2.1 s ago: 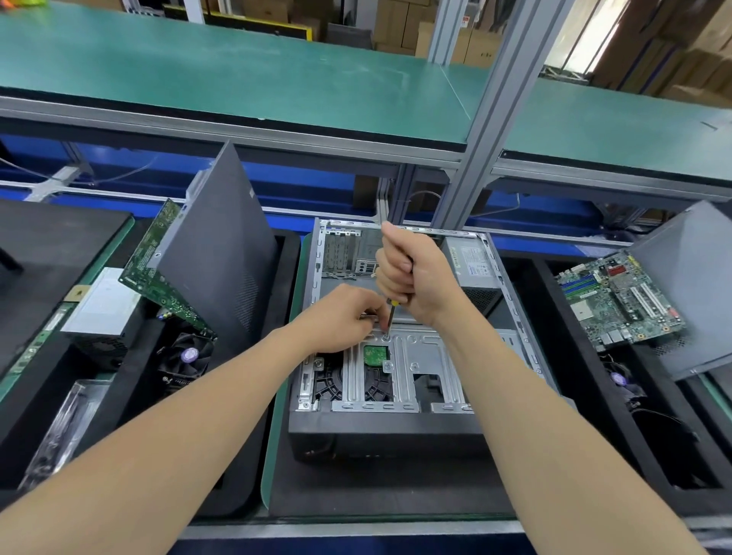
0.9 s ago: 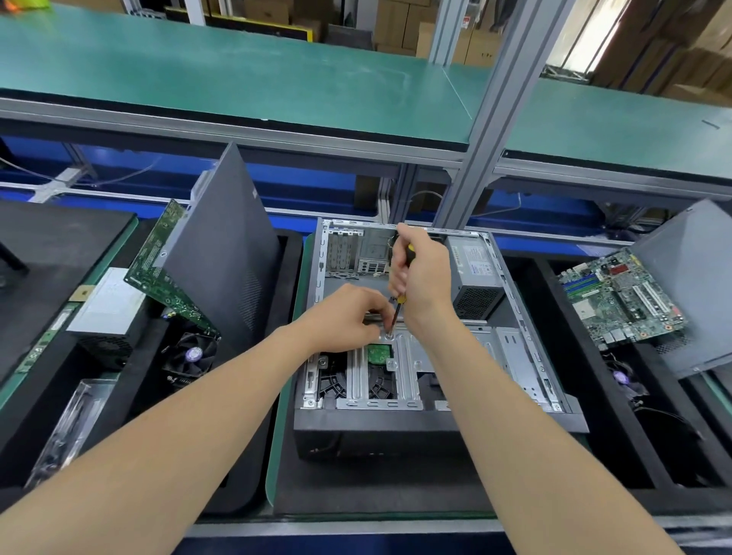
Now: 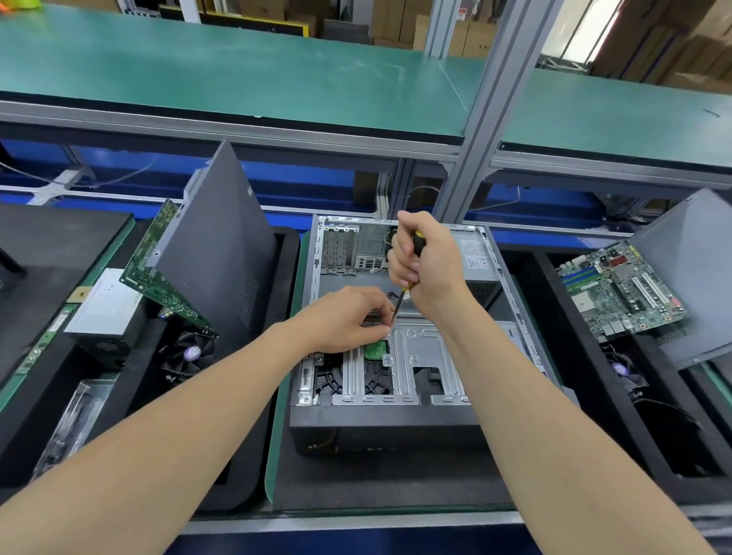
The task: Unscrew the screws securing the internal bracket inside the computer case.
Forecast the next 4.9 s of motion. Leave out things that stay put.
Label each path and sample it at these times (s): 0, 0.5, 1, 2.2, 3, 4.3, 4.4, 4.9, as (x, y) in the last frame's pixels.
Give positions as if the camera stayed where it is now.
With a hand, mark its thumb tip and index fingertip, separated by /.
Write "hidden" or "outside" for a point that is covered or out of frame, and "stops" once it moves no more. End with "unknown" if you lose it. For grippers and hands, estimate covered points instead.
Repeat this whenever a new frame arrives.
yellow and black screwdriver: (409, 275) (402, 284) (396, 278) (410, 264) (440, 274) (664, 378) (664, 381) (654, 297)
left hand: (390, 329)/(387, 327) (373, 320)/(384, 328) (394, 330)/(387, 328) (393, 323)/(384, 320) (391, 316)/(389, 319) (612, 436)/(593, 434) (610, 435)/(591, 435) (607, 326)/(597, 317)
right hand: (397, 219)/(412, 253) (393, 231)/(404, 263) (405, 221)/(390, 256) (417, 196)/(403, 238) (454, 210)/(434, 248) (659, 341)/(643, 363) (661, 342)/(645, 362) (658, 260)/(638, 288)

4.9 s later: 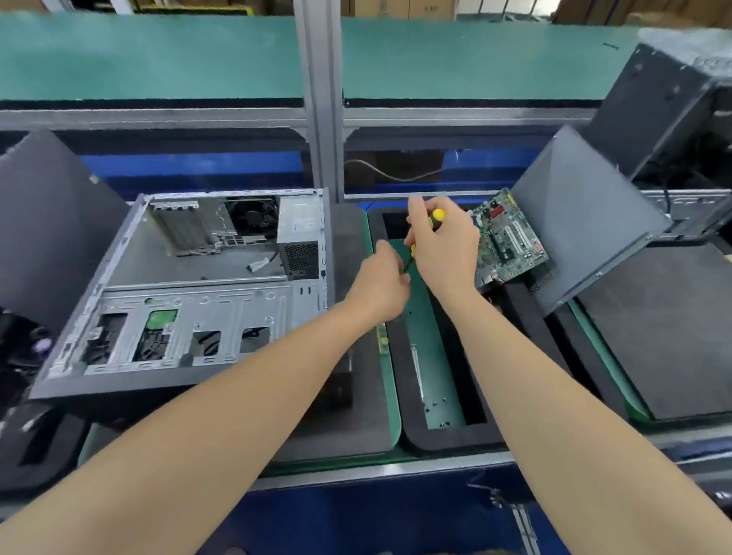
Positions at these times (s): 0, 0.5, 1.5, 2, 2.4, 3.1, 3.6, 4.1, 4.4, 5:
yellow and black screwdriver: (426, 236) (170, 189) (58, 238) (55, 242) (55, 244) (61, 251) (42, 244) (52, 243) stops
left hand: (404, 271)/(398, 264) (139, 253)/(176, 243) (49, 279)/(96, 280) (53, 281)/(94, 282) (57, 280)/(91, 287) (104, 275)/(108, 283) (115, 278)/(132, 284) (113, 281)/(126, 283) (106, 281)/(99, 298) (95, 291)/(102, 289)
right hand: (418, 196)/(413, 228) (152, 181)/(164, 169) (46, 228)/(46, 209) (46, 235)/(42, 213) (38, 247)/(47, 231) (56, 206)/(53, 233) (16, 209)/(28, 230) (46, 193)/(32, 219) (48, 208)/(43, 227) (30, 205)/(34, 229)

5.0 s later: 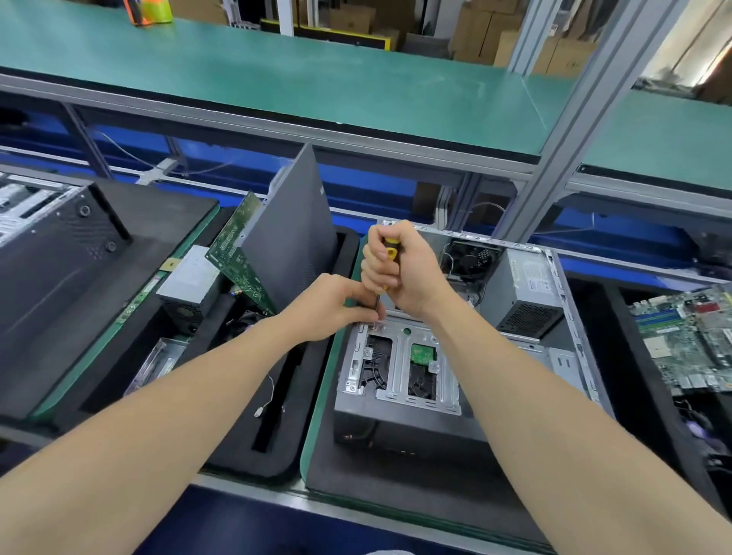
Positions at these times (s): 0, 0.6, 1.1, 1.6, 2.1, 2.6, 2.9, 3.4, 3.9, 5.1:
right hand: (375, 234)/(382, 259) (375, 236)/(373, 257) (368, 237)/(384, 258) (398, 229)/(372, 262) (363, 238)/(386, 262) (384, 223)/(371, 248) (391, 229)/(366, 271) (362, 246)/(380, 268) (388, 226)/(364, 261) (391, 235)/(367, 264)

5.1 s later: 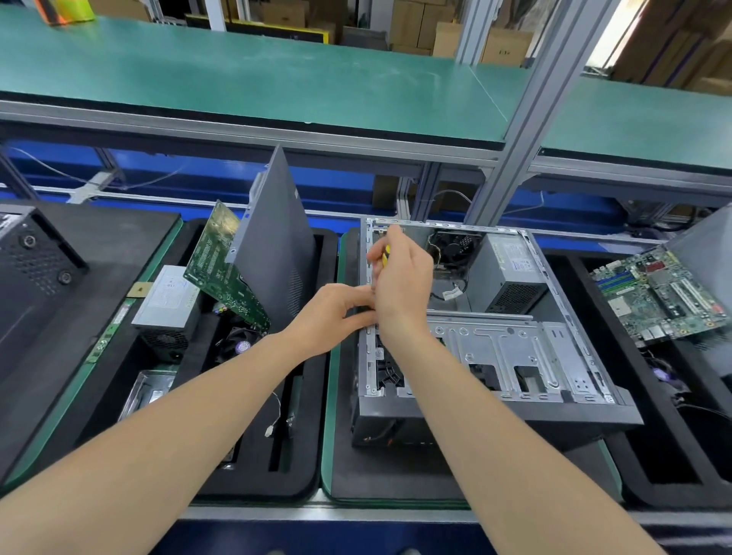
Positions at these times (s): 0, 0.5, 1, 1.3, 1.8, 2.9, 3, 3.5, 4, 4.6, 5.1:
yellow and black screwdriver: (384, 264) (392, 273) (384, 270) (385, 254) (385, 270) (384, 280) (388, 273) (389, 270) (386, 256) (395, 271) (384, 257)
left hand: (379, 314)/(391, 308) (383, 313)/(383, 314) (383, 314)/(381, 316) (370, 314)/(384, 299) (380, 312)/(386, 312) (384, 312)/(383, 315) (381, 312)/(384, 314) (378, 311)/(373, 319) (378, 310)/(393, 317) (379, 310)/(383, 319) (371, 309)/(391, 318)
right hand: (392, 233)/(372, 266) (371, 244)/(393, 265) (390, 222)/(372, 254) (394, 236)/(369, 257) (368, 236)/(387, 264) (379, 233)/(394, 264) (376, 228)/(394, 260) (373, 225)/(383, 256) (399, 228)/(369, 257) (379, 236)/(398, 264) (394, 233)/(367, 260)

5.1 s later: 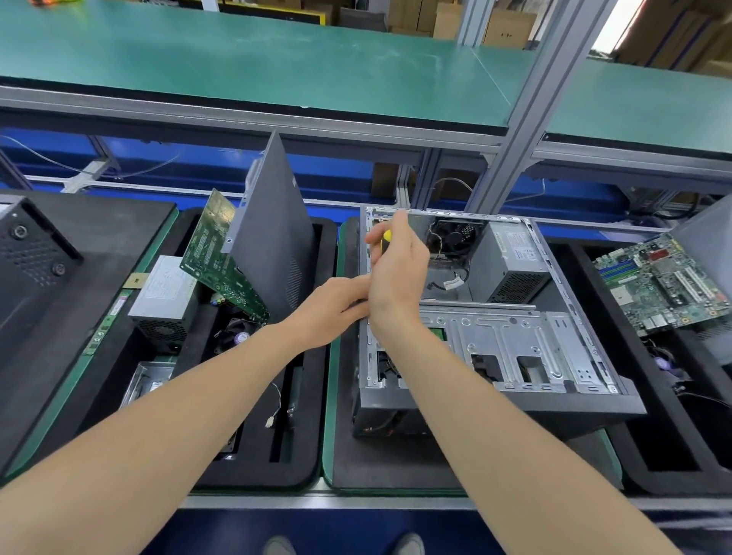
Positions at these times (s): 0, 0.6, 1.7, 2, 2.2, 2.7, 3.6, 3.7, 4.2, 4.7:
yellow and black screwdriver: (385, 246) (392, 256) (390, 262) (390, 264) (388, 264) (396, 260) (393, 266) (391, 265) stops
left hand: (373, 300)/(393, 309) (383, 297)/(392, 306) (383, 298)/(394, 307) (381, 298)/(378, 313) (382, 297)/(380, 314) (383, 316)/(376, 312) (358, 293)/(384, 310) (357, 294)/(387, 311) (361, 295)/(401, 303) (367, 296)/(387, 301)
right hand: (395, 222)/(368, 249) (385, 207)/(385, 239) (379, 215)/(379, 254) (375, 217)/(382, 248) (370, 218)/(377, 252) (379, 208)/(393, 241) (378, 217)/(388, 250) (375, 219)/(388, 252) (398, 210)/(381, 243) (373, 224)/(383, 251)

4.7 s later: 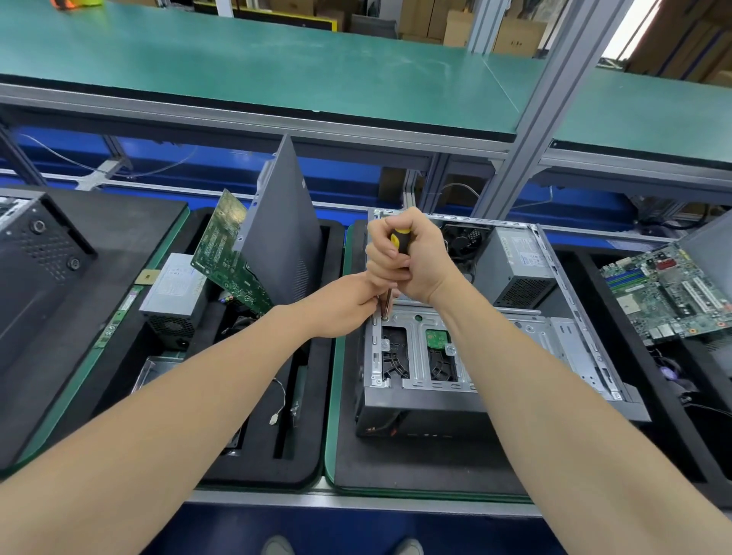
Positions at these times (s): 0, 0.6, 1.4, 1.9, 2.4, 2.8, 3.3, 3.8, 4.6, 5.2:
yellow and black screwdriver: (395, 263) (388, 255) (391, 261) (394, 246) (403, 258) (421, 254) (569, 271) outside outside (534, 268)
left hand: (373, 297)/(393, 302) (373, 295)/(390, 309) (391, 312)/(382, 311) (394, 311)/(397, 314) (379, 309)/(375, 310) (400, 316)/(393, 312) (538, 320)/(530, 318) (695, 418)/(691, 415) (672, 351)/(687, 367) (473, 291)/(513, 305)
right hand: (381, 226)/(391, 252) (394, 213)/(376, 241) (372, 225)/(379, 251) (374, 211)/(373, 247) (374, 210)/(398, 244) (394, 204)/(415, 241) (547, 240)/(546, 251) (731, 333)/(725, 331) outside (530, 259)/(531, 246)

